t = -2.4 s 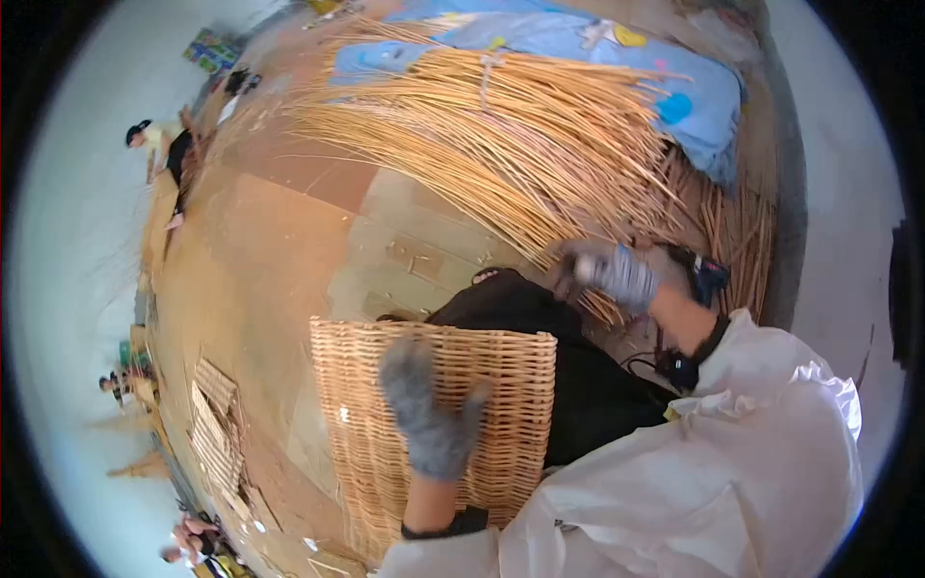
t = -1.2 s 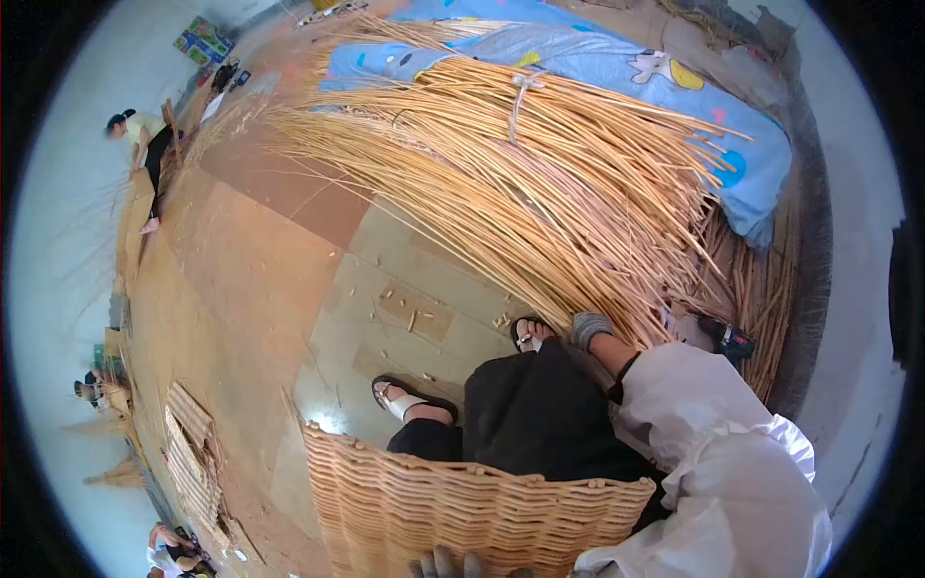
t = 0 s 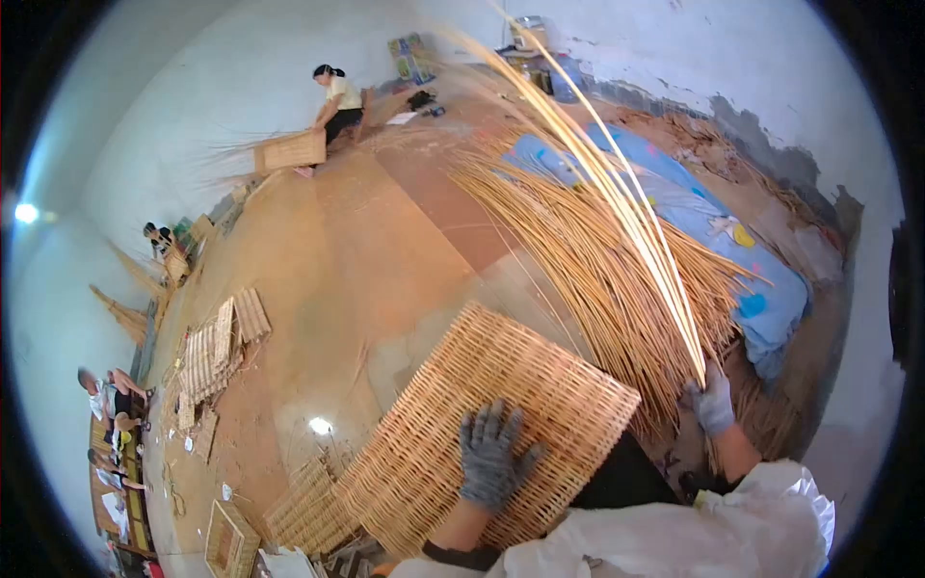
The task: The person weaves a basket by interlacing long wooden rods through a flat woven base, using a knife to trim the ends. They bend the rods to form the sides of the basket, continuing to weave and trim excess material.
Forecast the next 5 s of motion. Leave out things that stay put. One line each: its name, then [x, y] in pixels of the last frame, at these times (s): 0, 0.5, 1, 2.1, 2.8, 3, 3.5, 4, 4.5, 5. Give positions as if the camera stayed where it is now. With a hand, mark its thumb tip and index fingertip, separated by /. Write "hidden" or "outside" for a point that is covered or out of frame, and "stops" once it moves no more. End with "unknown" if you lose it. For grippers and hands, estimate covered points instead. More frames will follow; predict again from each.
flat woven wicker base: [484, 431] [498, 441] [498, 441] [498, 441] [519, 444] [519, 433] [515, 416] [502, 405] [511, 430] [497, 421]
handful of long wicker rods: [636, 224] [390, 274] [289, 330] [416, 313] [458, 321] [464, 312] [461, 297] [474, 300] [467, 307] [489, 318]
long wicker rod: hidden hidden hidden [473, 323] [656, 243] [625, 236] [590, 235] [612, 250] [659, 319] [608, 247]
left hand: [539, 447]/[515, 411] [243, 150]/[268, 205] [481, 393]/[468, 389] [490, 360]/[481, 344] [492, 349]/[485, 349] [502, 352]/[489, 343] [502, 340]/[487, 336] [506, 331]/[492, 331] [500, 335]/[490, 337] [530, 344]/[520, 340]
right hand: [686, 381]/[693, 367] [551, 425]/[547, 389] [478, 457]/[478, 433] [553, 391]/[547, 380] [605, 320]/[611, 312] [573, 291]/[583, 287] [551, 301]/[557, 288] [589, 265]/[579, 291] [611, 272]/[607, 291] [554, 413]/[548, 405]

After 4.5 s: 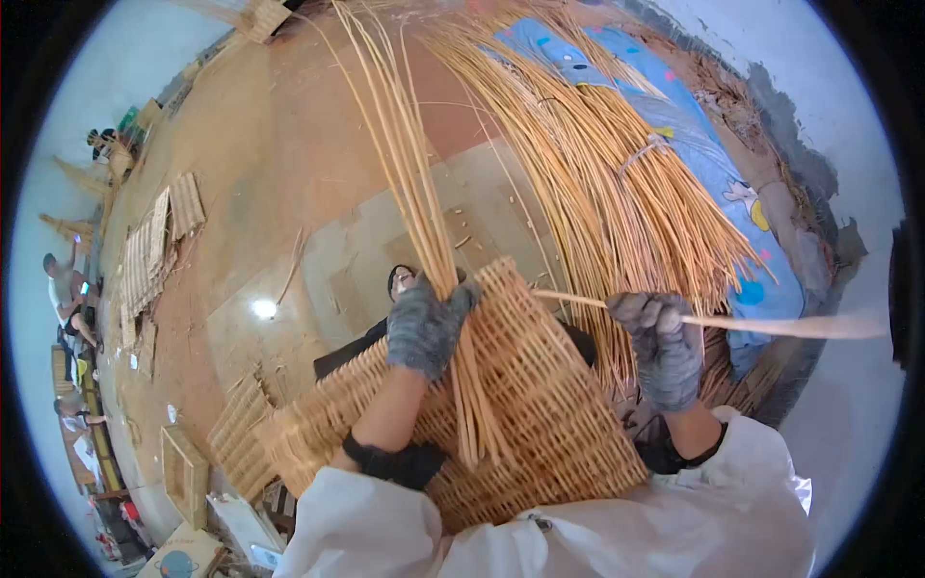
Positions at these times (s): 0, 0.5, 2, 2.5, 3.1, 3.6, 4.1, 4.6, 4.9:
flat woven wicker base: [470, 412] [461, 445] [477, 362] [470, 393] [457, 459] [483, 437] [463, 409] [470, 386] [472, 383]
handful of long wicker rods: [426, 231] [467, 293] [409, 241] [397, 245] [474, 315] [285, 317] [320, 366] [339, 375] [344, 374]
long wicker rod: [694, 321] [713, 242] [593, 203] [645, 206] [723, 250] [719, 249] [656, 216] [627, 213] [622, 214]
long wicker rod: hidden [543, 408] [682, 227] [713, 352] [735, 283] [737, 279] [693, 238] [658, 243] [655, 247]
long wicker rod: hidden hidden hidden hidden hidden [811, 299] [864, 362] [679, 271] [671, 255]
left hand: [470, 283]/[454, 279] [532, 352]/[512, 331] [447, 270]/[441, 273] [436, 272]/[428, 273] [538, 372]/[520, 344] [358, 335]/[349, 325] [416, 408]/[409, 408] [414, 415]/[398, 412] [419, 416]/[401, 411]
right hand: [655, 238]/[641, 261] [542, 441]/[532, 420] [664, 233]/[642, 272] [668, 303]/[646, 315] [534, 464]/[527, 430] [770, 420]/[746, 406] [708, 365]/[694, 364] [643, 303]/[651, 297] [631, 309]/[638, 305]

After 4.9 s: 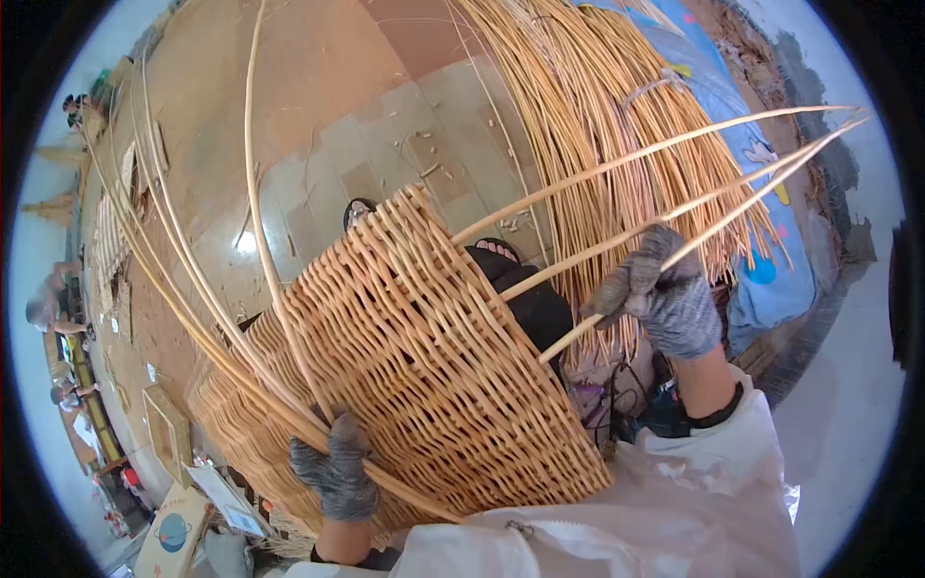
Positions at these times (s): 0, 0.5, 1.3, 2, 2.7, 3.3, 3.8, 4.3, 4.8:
flat woven wicker base: [402, 376] [391, 367] [331, 481] [316, 480] [294, 440] [308, 435] [310, 434] [314, 455] [384, 420]
handful of long wicker rods: [249, 364] [255, 366] [245, 386] [238, 357] [279, 357] [283, 343] [286, 339] [286, 356] [248, 338]
long wicker rod: [636, 153] [631, 169] [736, 76] [696, 72] [672, 37] [655, 40] [661, 48] [637, 65] [666, 66]
long wicker rod: [679, 211] [674, 230] [763, 130] [740, 126] [729, 95] [709, 95] [712, 98] [693, 115] [696, 112]
long wicker rod: [708, 234] [697, 253] [801, 353] [834, 238] [852, 239] [820, 216] [807, 212] [787, 213] [723, 183]
long wicker rod: hidden hidden hidden hidden hidden hidden hidden [670, 404] [803, 225]
left hand: [338, 414]/[320, 404] [356, 416]/[336, 399] [380, 450]/[378, 411] [420, 509]/[420, 442] [389, 480]/[406, 433] [400, 472]/[417, 417] [406, 466]/[418, 410] [412, 471]/[411, 423] [384, 422]/[369, 398]
right hand: [634, 307]/[645, 300] [689, 266]/[652, 320] [607, 468]/[590, 440] [441, 516]/[455, 466] [430, 486]/[473, 450] [432, 496]/[482, 463] [426, 511]/[476, 483] [594, 535]/[604, 483] [650, 305]/[650, 297]

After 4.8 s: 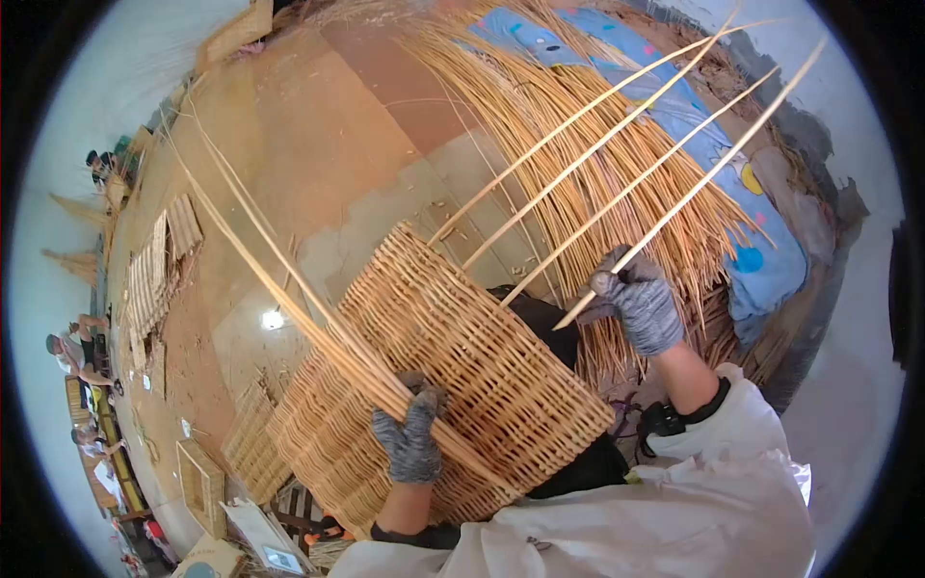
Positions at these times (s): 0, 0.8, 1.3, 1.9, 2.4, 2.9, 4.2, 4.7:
flat woven wicker base: [426, 387] [427, 360] [410, 354] [415, 374] [423, 382] [419, 320] [391, 411] [397, 387]
handful of long wicker rods: [325, 332] [348, 323] [345, 329] [371, 289] [411, 333] [418, 303] [349, 348] [375, 335]
long wicker rod: [571, 120] [546, 141] [532, 158] [599, 147] [608, 216] [541, 196] [527, 156] [508, 151]
long wicker rod: [600, 142] [586, 163] [574, 179] [639, 172] [637, 280] [574, 236] [545, 174] [545, 165]
long wicker rod: [636, 182] [623, 192] [600, 215] [663, 222] [663, 348] [579, 281] [573, 216] [582, 203]
long wicker rod: [701, 185] [623, 170] [625, 216] [708, 257] [690, 435] [658, 344] [638, 235] [633, 246]
long wicker rod: hidden hidden hidden hidden hidden hidden [686, 242] [658, 273]
left hand: [426, 392]/[414, 379] [430, 376]/[413, 363] [434, 380]/[418, 362] [439, 335]/[434, 321] [449, 391]/[443, 368] [450, 359]/[436, 327] [425, 389]/[381, 357] [470, 401]/[444, 366]
right hand: [601, 276]/[604, 273] [553, 293]/[559, 281] [633, 231]/[612, 283] [693, 274]/[657, 309] [728, 405]/[660, 440] [666, 309]/[625, 365] [583, 394]/[584, 384] [580, 354]/[591, 339]

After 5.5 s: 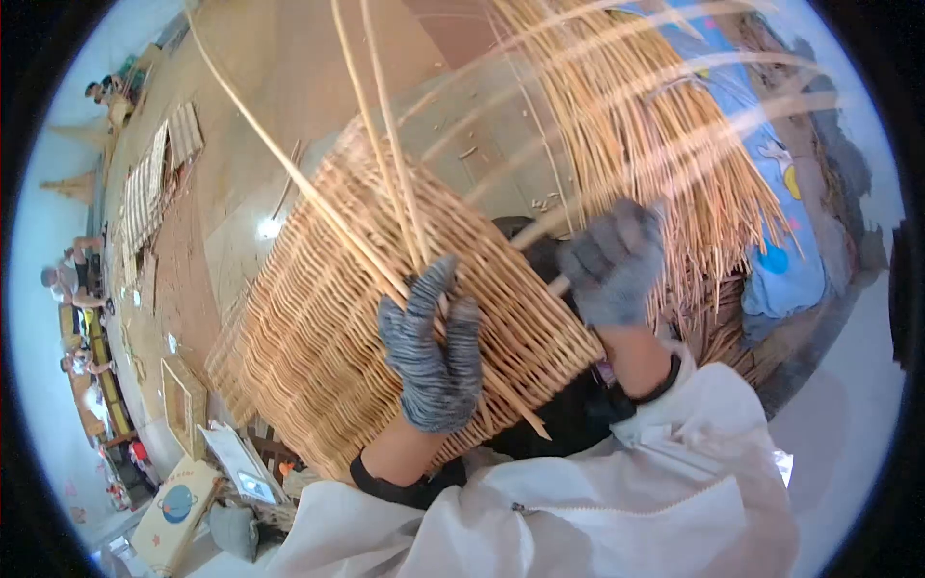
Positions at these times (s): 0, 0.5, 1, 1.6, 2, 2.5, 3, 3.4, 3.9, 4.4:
flat woven wicker base: [387, 311] [353, 361] [364, 389] [377, 325] [387, 307] [380, 305] [368, 307] [363, 290] [438, 252] [419, 206]
handful of long wicker rods: [376, 231] [394, 245] [442, 256] [424, 206] [430, 209] [431, 199] [442, 199] [492, 187] [541, 198] [518, 180]
long wicker rod: [513, 40] [533, 18] [565, 27] [479, 43] [456, 47] [444, 47] [446, 57] [617, 36] [701, 49] [565, 1]
long wicker rod: [564, 61] [567, 33] [587, 49] [513, 54] [490, 61] [477, 63] [489, 70] [647, 62] [721, 101] [582, 46]
long wicker rod: [614, 95] [656, 67] [664, 91] [597, 72] [557, 81] [554, 76] [575, 84] [673, 121] [729, 192] [613, 123]
long wicker rod: [658, 156] [702, 112] [700, 129] [641, 114] [633, 112] [626, 101] [634, 127] [715, 180] [738, 298] [647, 204]
long wicker rod: [687, 176] [751, 200] [747, 181] [682, 162] [672, 157] [660, 147] [657, 176] [717, 244] [732, 393] [649, 267]
long wicker rod: hidden hidden [477, 262] [690, 170] [705, 176] [675, 154] [687, 176] [754, 247] [733, 456] [726, 332]
left hand: [462, 305]/[443, 271] [501, 334]/[392, 255] [528, 393]/[504, 320] [560, 375]/[490, 283] [554, 361]/[496, 275] [554, 350]/[494, 273] [560, 357]/[500, 283] [546, 383]/[519, 272] [544, 435]/[553, 332] [522, 363]/[522, 288]
right hand: [663, 199]/[637, 252] [577, 392]/[574, 362] [516, 438]/[514, 404] [657, 251]/[648, 237] [633, 221]/[621, 214] [612, 216]/[596, 208] [664, 211]/[645, 260] [702, 260]/[671, 300] [758, 437]/[695, 455] [720, 321]/[675, 344]

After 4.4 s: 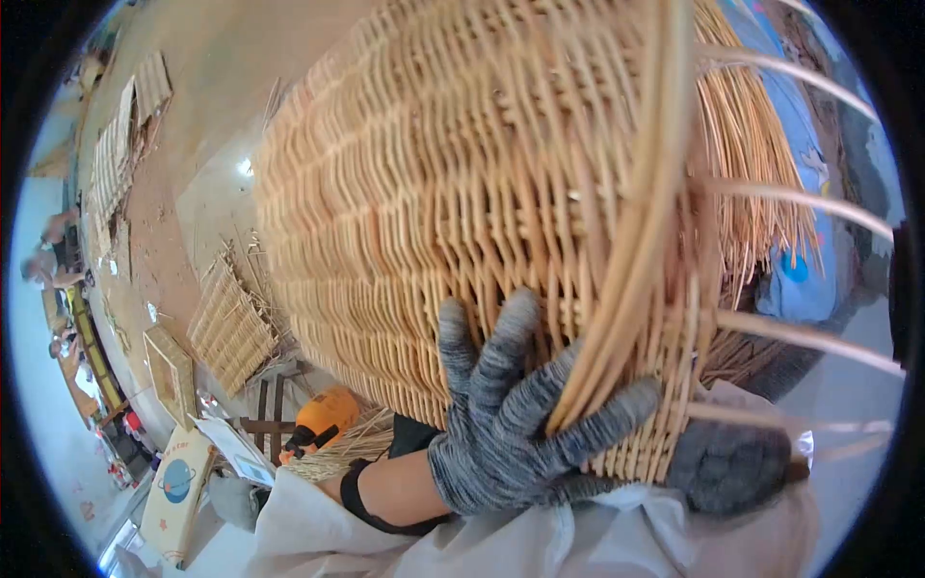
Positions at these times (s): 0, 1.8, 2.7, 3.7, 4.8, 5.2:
flat woven wicker base: [477, 217] [799, 170] [366, 541] [510, 389] [460, 338] [465, 380]
handful of long wicker rods: [643, 210] hidden [175, 463] [438, 54] [456, 86] [438, 68]
long wicker rod: [795, 72] hidden outside hidden hidden hidden
long wicker rod: [802, 199] hidden [228, 572] hidden hidden hidden
long wicker rod: [809, 340] hidden [204, 557] hidden hidden hidden
long wicker rod: [788, 422] hidden [189, 547] hidden hidden hidden
long wicker rod: [802, 462] hidden [182, 541] hidden hidden hidden
long wicker rod: hidden hidden [226, 461] [853, 189] [823, 208] [845, 206]
right hand: [800, 444]/[759, 457] [736, 297]/[738, 247] [443, 541]/[438, 494] [756, 218]/[759, 193] [820, 214]/[788, 259] [840, 216]/[803, 263]

